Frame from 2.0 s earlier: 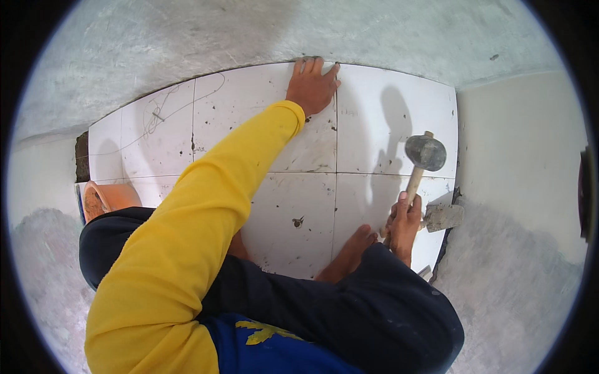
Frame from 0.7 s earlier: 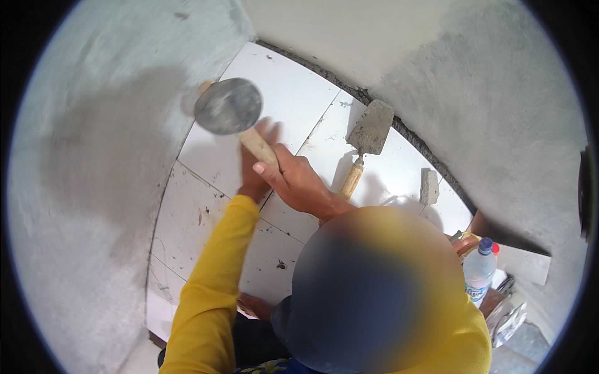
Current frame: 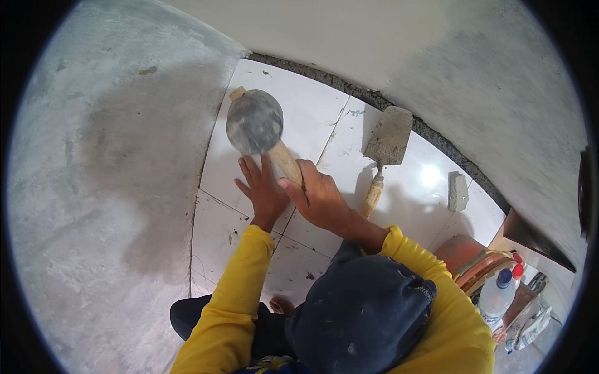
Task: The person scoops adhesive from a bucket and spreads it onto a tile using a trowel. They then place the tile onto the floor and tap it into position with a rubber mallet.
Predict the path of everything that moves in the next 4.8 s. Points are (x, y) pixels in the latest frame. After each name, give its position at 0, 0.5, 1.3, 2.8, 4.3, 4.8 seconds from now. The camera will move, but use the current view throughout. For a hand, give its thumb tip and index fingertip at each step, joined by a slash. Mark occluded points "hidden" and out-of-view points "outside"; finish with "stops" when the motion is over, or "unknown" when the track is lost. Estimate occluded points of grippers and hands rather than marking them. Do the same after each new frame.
rubber mallet with wooden handle: (271, 146) (301, 133) (300, 137) (293, 123) (257, 202) (259, 205)
left hand: (293, 179)/(260, 152) (302, 181)/(263, 151) (305, 179)/(264, 150) (273, 139)/(257, 123) (266, 199)/(271, 189) (269, 202)/(275, 194)
right hand: (283, 184)/(294, 164) (300, 174)/(312, 165) (302, 168)/(314, 167) (291, 151)/(299, 163) (361, 89)/(352, 78) (361, 79)/(350, 66)

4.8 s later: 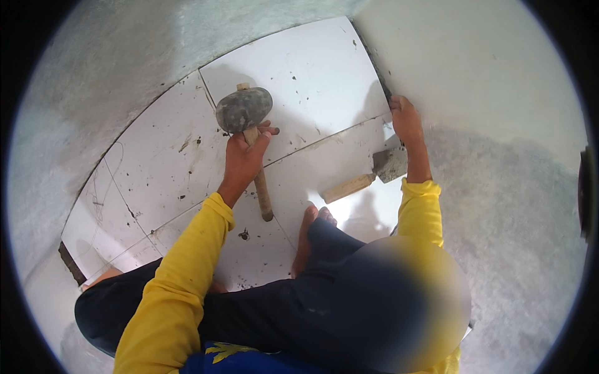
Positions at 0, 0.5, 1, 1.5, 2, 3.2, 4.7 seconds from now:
rubber mallet with wooden handle: (250, 130) (255, 131) (259, 131) (249, 134) (250, 132) (323, 116) (332, 153)
left hand: (267, 134)/(272, 131) (271, 135)/(274, 130) (274, 134)/(277, 130) (266, 137)/(269, 130) (267, 139)/(269, 129) (341, 119)/(331, 104) (223, 113)/(216, 91)
right hand: (397, 108)/(395, 94) (395, 108)/(393, 98) (402, 112)/(400, 98) (392, 125)/(390, 110) (389, 127)/(388, 110) (353, 141)/(330, 132) (320, 182)/(326, 185)

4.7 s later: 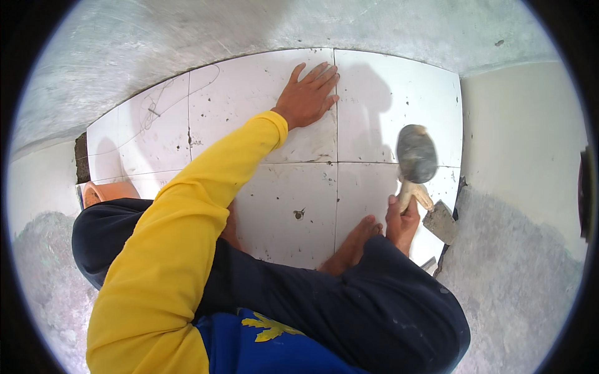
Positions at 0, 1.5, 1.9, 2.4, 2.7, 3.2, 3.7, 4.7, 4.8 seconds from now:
rubber mallet with wooden handle: (411, 178) (399, 114) (424, 137) (419, 162) (410, 165) (384, 151) (383, 154) (430, 166) (430, 166)
left hand: (334, 97)/(336, 75) (340, 95)/(342, 74) (332, 142)/(343, 122) (328, 177)/(342, 160) (326, 164)/(337, 146) (326, 176)/(338, 159) (323, 174)/(337, 160) (444, 166)/(450, 164) (446, 166)/(453, 163)
right hand: (392, 197)/(393, 202) (384, 141)/(385, 145) (411, 164)/(405, 168) (407, 190)/(401, 190) (398, 196)/(394, 195) (382, 183)/(387, 182) (379, 185)/(383, 185) (426, 197)/(418, 189) (426, 197)/(418, 189)

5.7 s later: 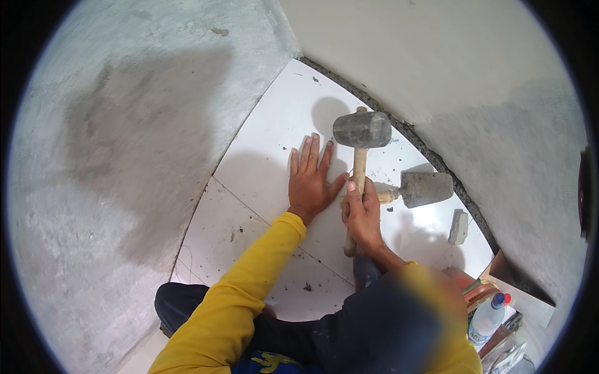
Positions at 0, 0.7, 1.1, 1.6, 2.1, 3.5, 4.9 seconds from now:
rubber mallet with wooden handle: (360, 151) (338, 145) (350, 138) (389, 166) (421, 258) stops
left hand: (346, 176)/(330, 144) (338, 175)/(327, 145) (339, 173)/(329, 143) (325, 161)/(311, 138) (208, 232)/(201, 206) (222, 214)/(221, 190) (227, 203)/(225, 190)
right hand: (350, 183)/(346, 182) (332, 183)/(337, 173) (338, 172)/(340, 166) (376, 201)/(388, 188) (370, 237)/(388, 232) outside/(428, 347) outside/(423, 357)

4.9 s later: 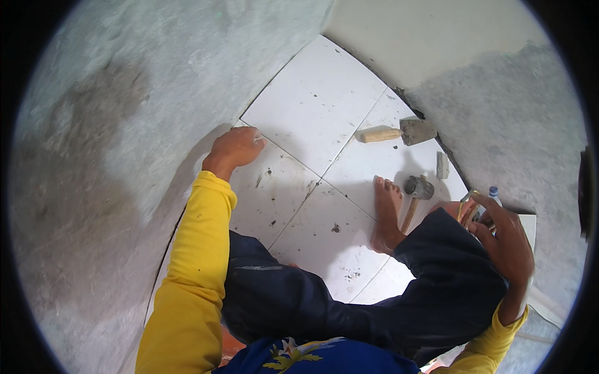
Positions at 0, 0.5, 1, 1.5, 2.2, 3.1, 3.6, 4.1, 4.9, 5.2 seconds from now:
left hand: (261, 140)/(252, 134) (265, 142)/(256, 136) (266, 142)/(255, 137) (266, 143)/(254, 135) (265, 141)/(255, 136) (249, 139)/(251, 133) (244, 138)/(247, 131) (225, 138)/(227, 131) (232, 138)/(231, 136) (234, 138)/(232, 137)

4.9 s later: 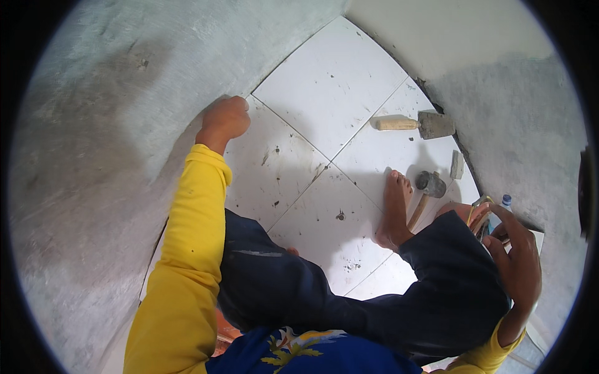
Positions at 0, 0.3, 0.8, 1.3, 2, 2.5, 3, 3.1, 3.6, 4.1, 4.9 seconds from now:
left hand: (240, 112)/(239, 110) (243, 112)/(241, 111) (246, 110)/(242, 109) (248, 109)/(243, 109) (250, 108)/(243, 104) (264, 104)/(260, 95) (284, 99)/(283, 78) (287, 101)/(288, 80) (320, 153)/(313, 135) (342, 245)/(323, 242) outside
right hand: (488, 241)/(495, 209) (489, 242)/(495, 208) (489, 240)/(496, 209) (488, 237)/(496, 207) (490, 234)/(497, 202) (494, 234)/(500, 201) (497, 239)/(501, 206) (496, 239)/(500, 208) (499, 212)/(495, 176) (474, 231)/(463, 209) (495, 295)/(494, 280)

